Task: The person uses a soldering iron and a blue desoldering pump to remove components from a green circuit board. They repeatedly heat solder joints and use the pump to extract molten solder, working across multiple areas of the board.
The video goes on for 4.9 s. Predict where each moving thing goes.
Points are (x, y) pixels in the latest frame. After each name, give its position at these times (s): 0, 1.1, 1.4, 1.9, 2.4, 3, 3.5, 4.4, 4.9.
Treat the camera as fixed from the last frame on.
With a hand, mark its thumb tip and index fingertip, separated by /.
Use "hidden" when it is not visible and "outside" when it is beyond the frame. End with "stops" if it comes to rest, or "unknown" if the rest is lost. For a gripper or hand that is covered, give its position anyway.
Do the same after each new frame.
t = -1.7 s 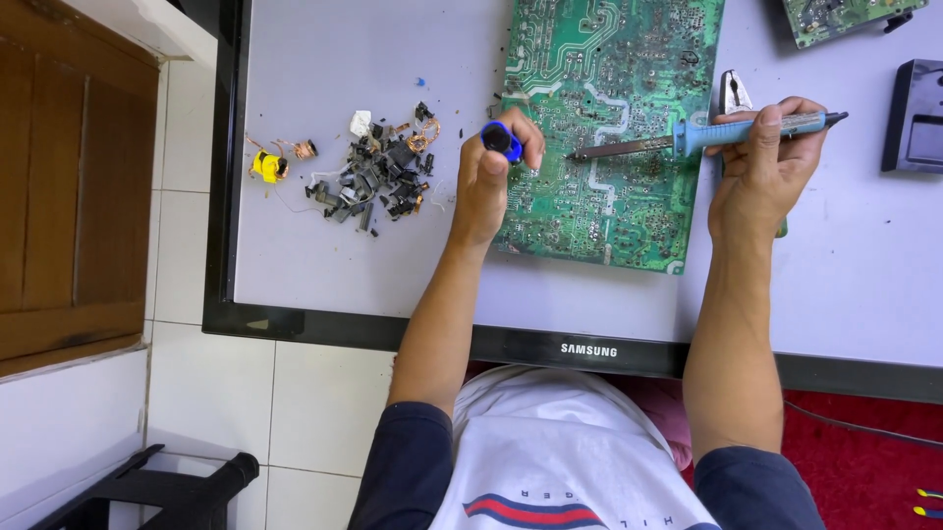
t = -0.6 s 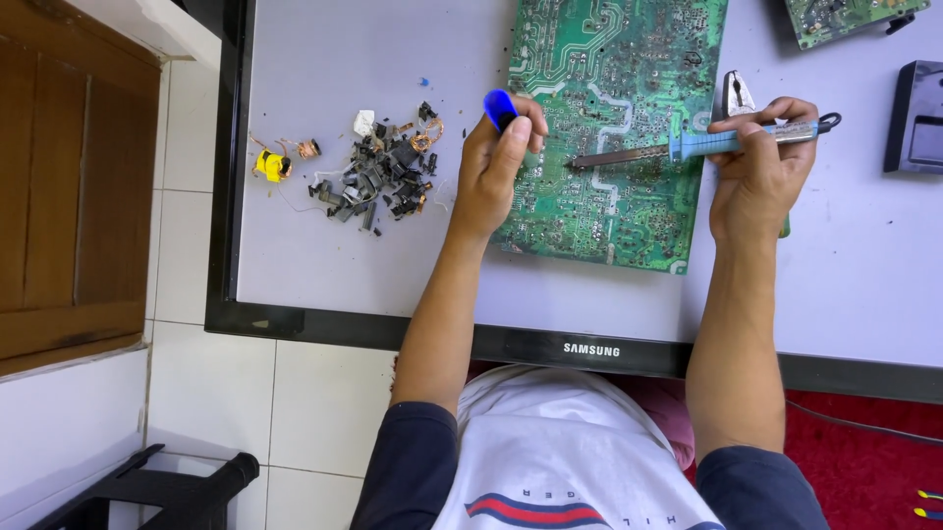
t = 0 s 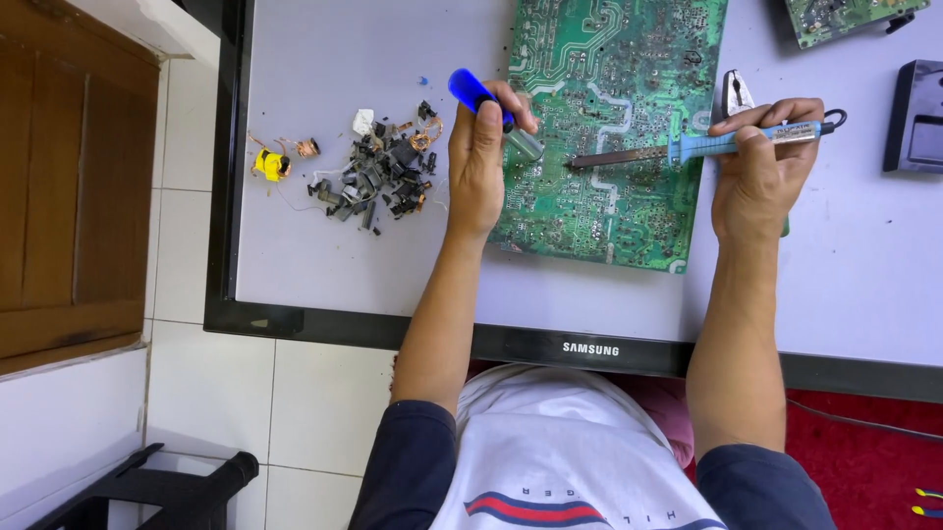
soldering iron with light blue handle: (698, 146) (697, 146) (696, 146) (718, 149) (717, 150) (697, 143) (696, 146) (694, 146) (709, 152)
blue desoldering pump: (500, 118) (524, 126) (526, 125) (530, 126) (544, 130) (506, 142) (525, 130) (514, 129) (530, 130)
left hand: (489, 109)/(519, 109) (516, 119)/(547, 117) (516, 120)/(546, 116) (525, 122)/(555, 118) (573, 137)/(574, 126) (481, 138)/(525, 159) (539, 129)/(556, 137) (509, 122)/(533, 125) (530, 123)/(554, 131)
right hand: (742, 128)/(773, 124) (740, 129)/(772, 121) (743, 126)/(772, 121) (781, 111)/(796, 120) (780, 112)/(794, 121) (760, 110)/(771, 119) (747, 128)/(772, 121) (735, 128)/(774, 120) (766, 113)/(785, 118)

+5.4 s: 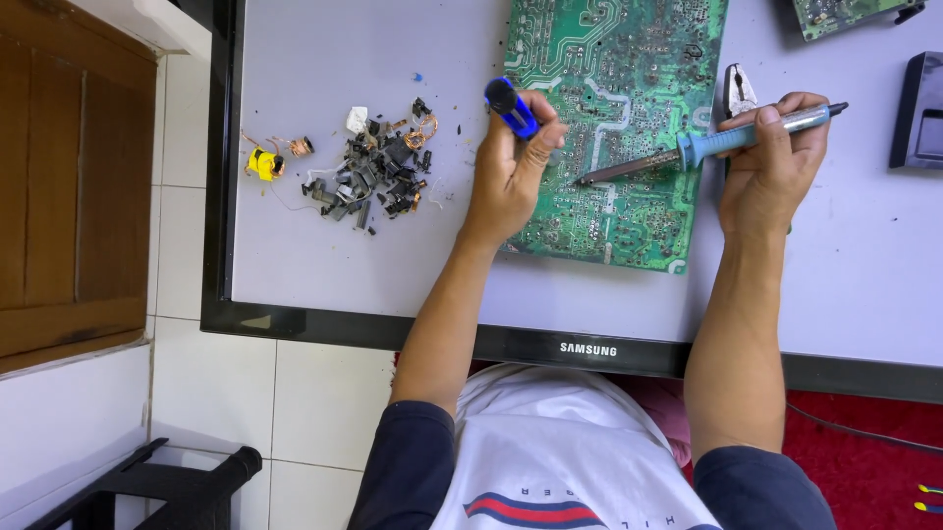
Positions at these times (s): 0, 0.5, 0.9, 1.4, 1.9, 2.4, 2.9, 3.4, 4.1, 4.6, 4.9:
blue desoldering pump: (525, 125) (491, 137) (499, 133) (509, 126) (498, 120) (499, 119) (497, 115) (496, 116) (498, 116) (495, 126) (496, 127)
left hand: (557, 131)/(554, 120) (472, 141)/(515, 152) (499, 130)/(522, 153) (523, 127)/(542, 139) (508, 122)/(534, 131) (510, 121)/(533, 130) (507, 117)/(532, 130) (507, 119)/(530, 132) (508, 117)/(531, 130) (502, 120)/(524, 131) (502, 119)/(521, 132)
right hand: (767, 109)/(783, 113) (764, 106)/(772, 112) (756, 105)/(777, 110) (762, 109)/(785, 117) (771, 113)/(797, 120) (765, 109)/(785, 117) (759, 107)/(777, 116) (780, 106)/(796, 115) (754, 107)/(771, 113) (762, 106)/(778, 115) (755, 114)/(802, 99)

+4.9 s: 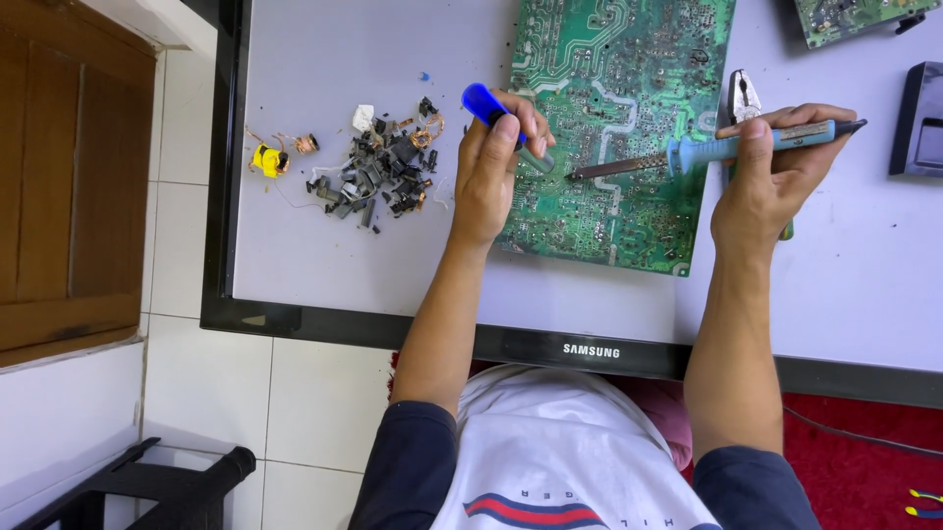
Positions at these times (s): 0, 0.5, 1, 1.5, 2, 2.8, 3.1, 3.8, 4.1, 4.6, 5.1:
soldering iron with light blue handle: (703, 152) (663, 134) (621, 128) (688, 119) (705, 143) (712, 140) (700, 141) (688, 141) (690, 141) (652, 138) (619, 126)
blue desoldering pump: (508, 128) (505, 130) (505, 129) (515, 129) (523, 132) (506, 122) (503, 138) (503, 119) (497, 121) (501, 121) (490, 120)
left hand: (514, 121)/(532, 133) (510, 123)/(531, 132) (509, 120)/(530, 132) (518, 120)/(538, 130) (528, 123)/(547, 134) (535, 118)/(539, 116) (469, 152)/(527, 161) (515, 118)/(540, 122) (501, 115)/(526, 123) (503, 111)/(528, 123) (489, 108)/(509, 120)
right hand: (760, 121)/(807, 107) (679, 96)/(747, 48) (634, 75)/(682, 66) (736, 66)/(775, 57) (761, 112)/(796, 103) (778, 103)/(802, 104) (760, 99)/(785, 102) (737, 101)/(776, 99) (742, 102)/(784, 97) (659, 111)/(710, 88) (610, 97)/(645, 85)

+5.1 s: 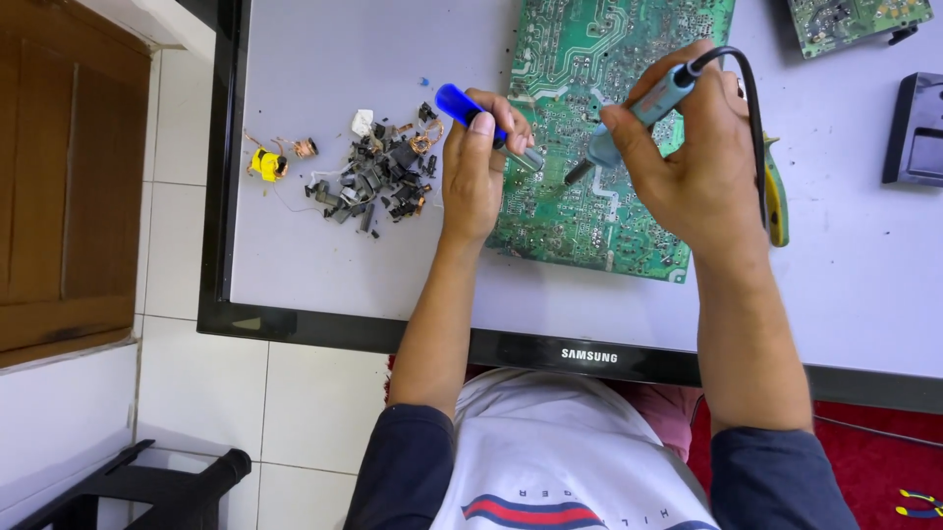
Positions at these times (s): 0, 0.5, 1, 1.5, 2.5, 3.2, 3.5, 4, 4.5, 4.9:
soldering iron with light blue handle: (619, 135) (664, 127) (709, 150) (711, 159) (710, 136) (713, 135) (710, 134) (726, 138) (728, 140) (736, 136)
blue desoldering pump: (491, 128) (503, 136) (518, 140) (534, 143) (504, 150) (501, 125) (479, 104) (540, 85) (557, 95) (544, 90)
left hand: (489, 116)/(510, 129) (500, 123)/(521, 136) (520, 128)/(540, 142) (552, 145)/(565, 145) (479, 148)/(525, 171) (505, 121)/(531, 133) (465, 92)/(494, 95) (534, 71)/(561, 78) (591, 98)/(586, 91) (580, 96)/(580, 89)
right hand: (611, 107)/(645, 95) (685, 80)/(722, 71) (769, 127)/(791, 113) (769, 127)/(788, 127) (772, 122)/(785, 125) (780, 119)/(786, 123) (771, 120)/(783, 124) (793, 120)/(800, 129) (796, 120)/(801, 130) (810, 120)/(814, 126)

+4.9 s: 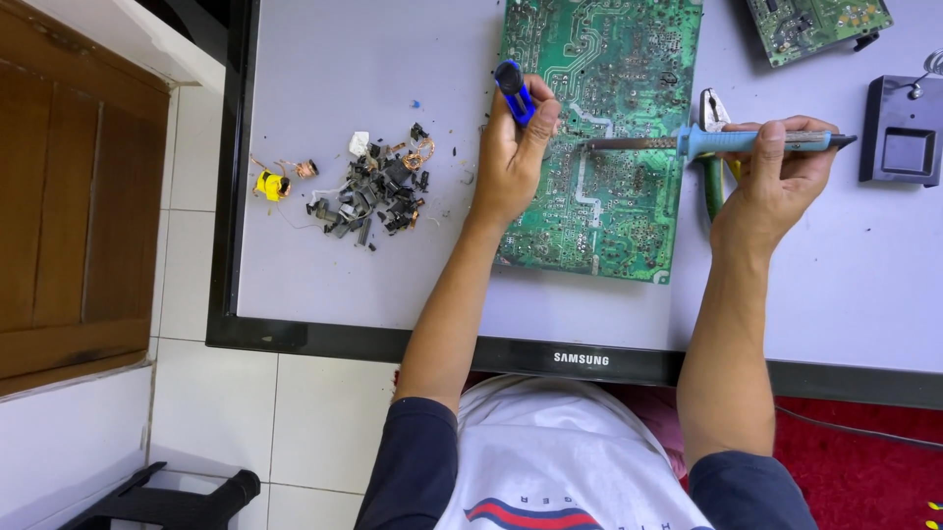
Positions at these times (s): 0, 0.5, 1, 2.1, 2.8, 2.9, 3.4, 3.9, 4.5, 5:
soldering iron with light blue handle: (710, 141) (714, 129) (708, 125) (699, 128) (719, 128) (718, 127) (723, 133) (722, 142) (691, 143) (683, 141)
blue desoldering pump: (522, 106) (516, 128) (530, 116) (539, 41) (566, 39) (579, 46) (503, 87) (506, 136) (503, 127) (467, 118)
left hand: (554, 109)/(556, 104) (513, 117)/(541, 151) (539, 119)/(560, 130) (537, 33)/(566, 33) (599, 48)/(599, 41) (609, 50)/(602, 36) (528, 82)/(537, 83) (501, 119)/(527, 160) (513, 120)/(533, 125) (463, 110)/(484, 109)
right hand: (776, 123)/(783, 129) (777, 124)/(775, 123) (772, 123)/(766, 122) (751, 130)/(761, 127) (776, 126)/(783, 130) (778, 125)/(782, 127) (793, 126)/(791, 128) (798, 128)/(793, 130) (758, 129)/(757, 130) (748, 129)/(748, 129)

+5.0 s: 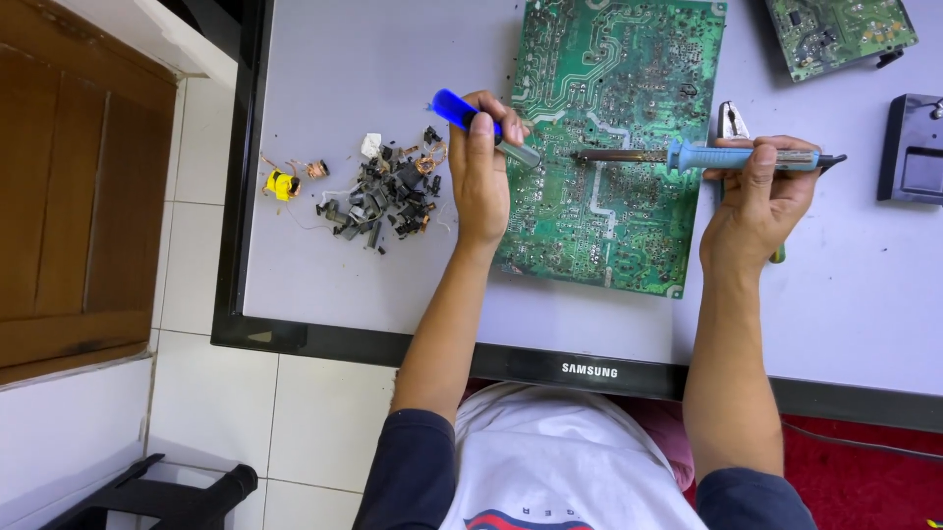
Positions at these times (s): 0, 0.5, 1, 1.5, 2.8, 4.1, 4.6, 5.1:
soldering iron with light blue handle: (701, 158) (694, 165) (693, 164) (701, 167) (683, 163) (677, 174) (669, 171) (670, 172)
blue desoldering pump: (486, 128) (498, 128) (512, 123) (525, 123) (488, 134) (482, 153) stops
left hand: (483, 120)/(504, 120) (505, 121)/(515, 114) (508, 115)/(530, 111) (526, 117)/(547, 108) (493, 120)/(516, 154) (506, 153)/(507, 150) stops
right hand: (769, 149)/(769, 148) (741, 162)/(770, 155) (734, 168)/(767, 152) (755, 163)/(781, 155) (751, 157)/(758, 156) (748, 152)/(747, 157) (737, 154)/(737, 158) (739, 154)/(740, 158)

